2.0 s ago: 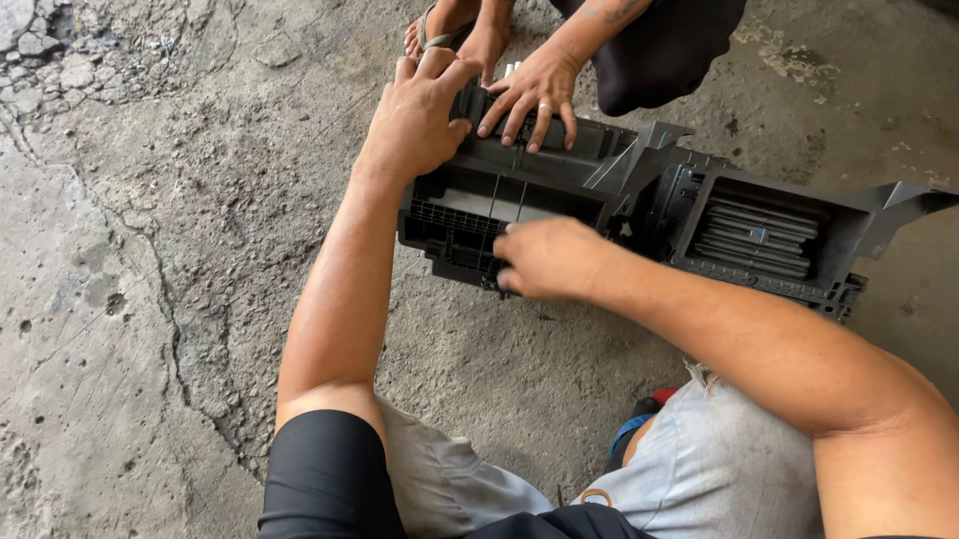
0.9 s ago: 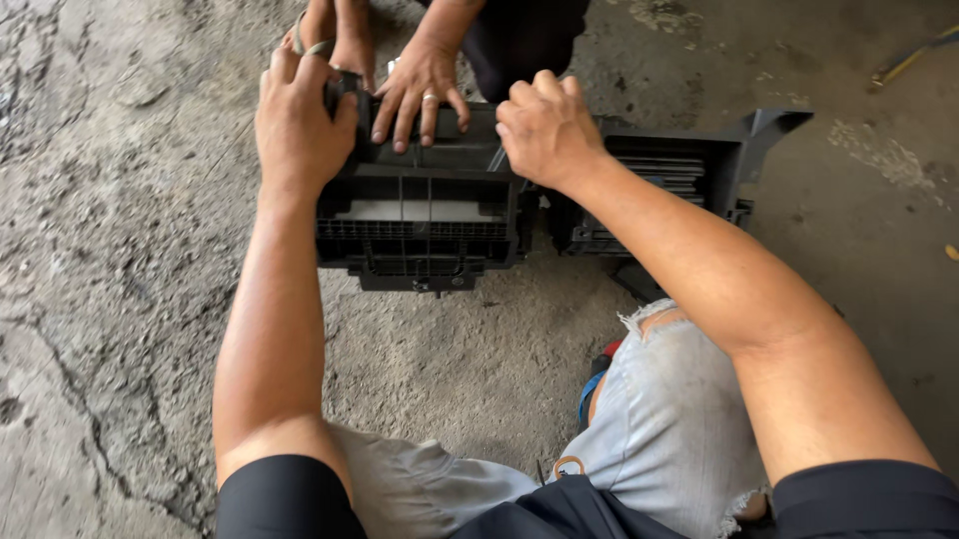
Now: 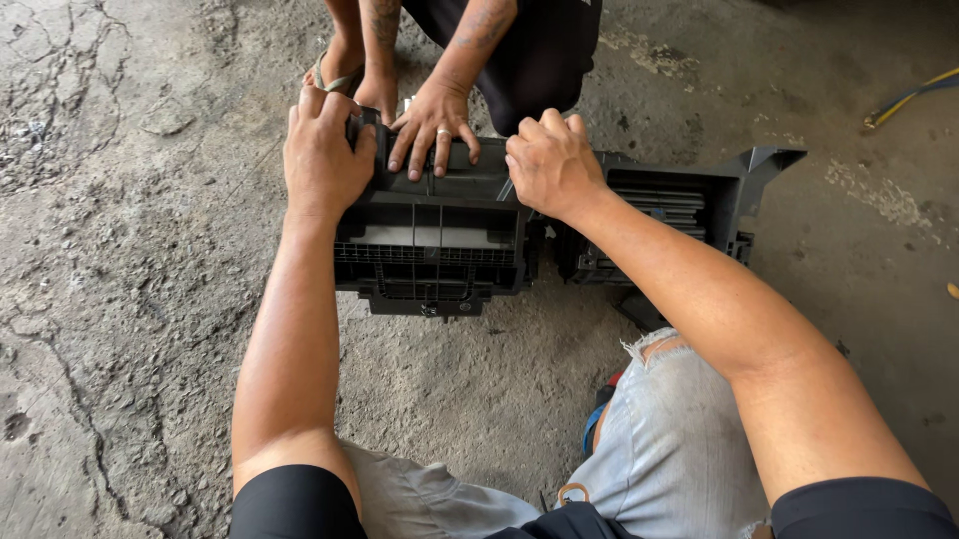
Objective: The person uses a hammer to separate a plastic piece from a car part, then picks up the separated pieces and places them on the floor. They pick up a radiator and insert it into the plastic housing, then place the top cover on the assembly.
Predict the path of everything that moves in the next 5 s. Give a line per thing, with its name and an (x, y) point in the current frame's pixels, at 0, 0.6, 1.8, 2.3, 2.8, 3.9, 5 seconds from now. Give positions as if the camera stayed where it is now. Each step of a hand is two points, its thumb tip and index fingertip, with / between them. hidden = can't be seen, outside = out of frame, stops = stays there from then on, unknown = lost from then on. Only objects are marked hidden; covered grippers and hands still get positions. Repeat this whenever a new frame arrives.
black plastic car HVAC housing: (532, 222) (538, 216) (542, 210) (455, 193) (545, 216) (539, 216) (551, 170)
left hand: (367, 132)/(352, 111) (376, 128)/(362, 109) (294, 499)/(411, 505) (355, 366)/(498, 390) (412, 144)/(372, 88) (389, 128)/(330, 104) (353, 119)/(336, 96)
right hand: (511, 161)/(521, 162) (515, 155)/(523, 155) (537, 144)/(543, 142) (536, 144)/(543, 143) (608, 103)/(634, 105) (524, 159)/(539, 134) (576, 109)/(583, 61)

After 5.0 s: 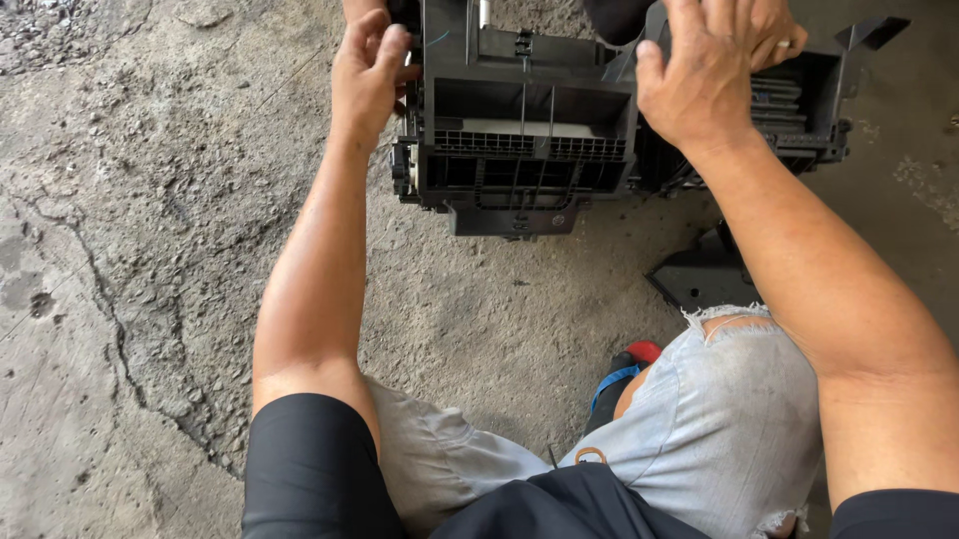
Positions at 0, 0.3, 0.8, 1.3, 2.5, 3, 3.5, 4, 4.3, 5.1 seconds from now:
black plastic car HVAC housing: (607, 120) (607, 120) (568, 138) (570, 97) (579, 67) (591, 67) (595, 70) (609, 84) stops
left hand: (404, 34)/(387, 8) (398, 98)/(380, 94) (398, 212)/(372, 201) (395, 165)/(373, 165) (414, 113)/(393, 117) (421, 173)/(391, 103) (426, 215)/(415, 203) (435, 170)/(428, 136) (437, 181)/(436, 155) (437, 191)/(431, 177)
right hand: (648, 53)/outside (583, 93)/(591, 40) (567, 82)/(573, 32) (563, 72)/(565, 20) (597, 129)/(605, 71) (597, 177)/(596, 146) (614, 176)/(612, 148) (609, 179)/(608, 147) (616, 172)/(616, 144) (637, 178)/(645, 183)

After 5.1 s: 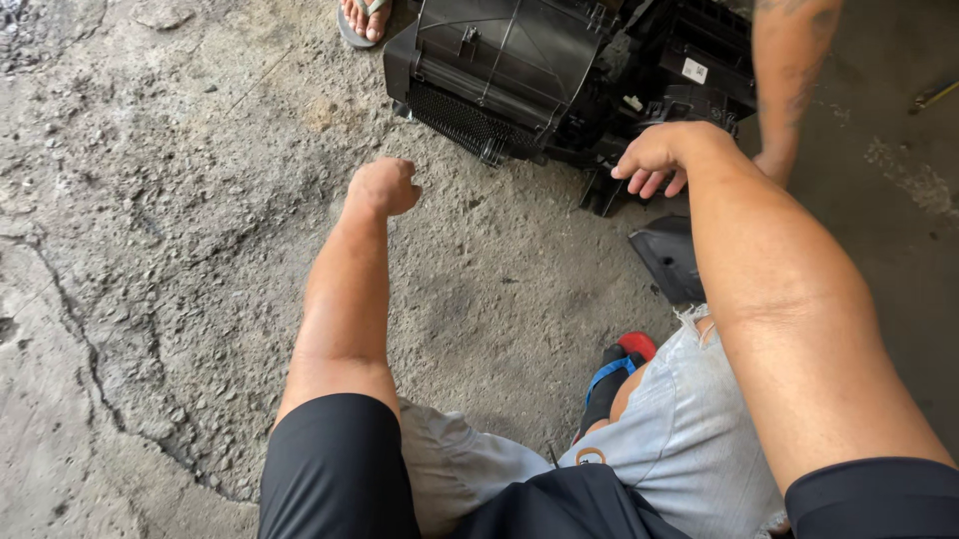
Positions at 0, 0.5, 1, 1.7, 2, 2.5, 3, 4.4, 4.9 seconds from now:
left hand: (418, 191)/(411, 176) (397, 203)/(389, 196) (381, 202)/(374, 195) (412, 196)/(403, 187) (412, 198)/(404, 191) (412, 200)/(396, 197) (408, 198)/(399, 193) (453, 190)/(433, 180) (448, 157)/(427, 164)
right hand: (618, 170)/(625, 174) (569, 146)/(575, 142) (568, 139)/(574, 140) (630, 138)/(631, 139) (624, 138)/(626, 140) (618, 140)/(620, 141) (616, 138)/(618, 141) (620, 141)/(621, 142) (602, 141)/(603, 141)

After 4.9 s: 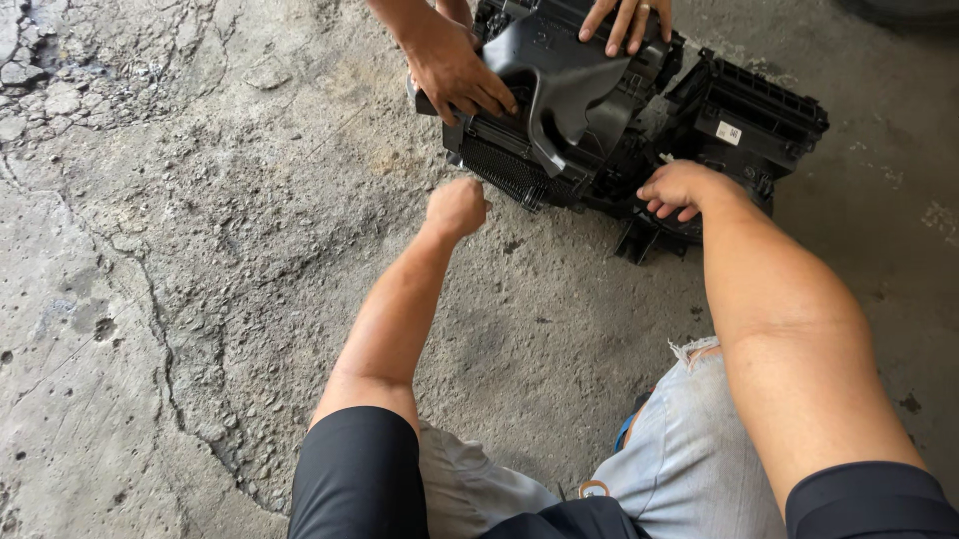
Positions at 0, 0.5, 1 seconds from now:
left hand: (493, 202)/(474, 207) (503, 202)/(487, 211) (500, 182)/(487, 171)
right hand: (643, 193)/(644, 194) (640, 196)/(641, 197) (607, 200)/(621, 207)

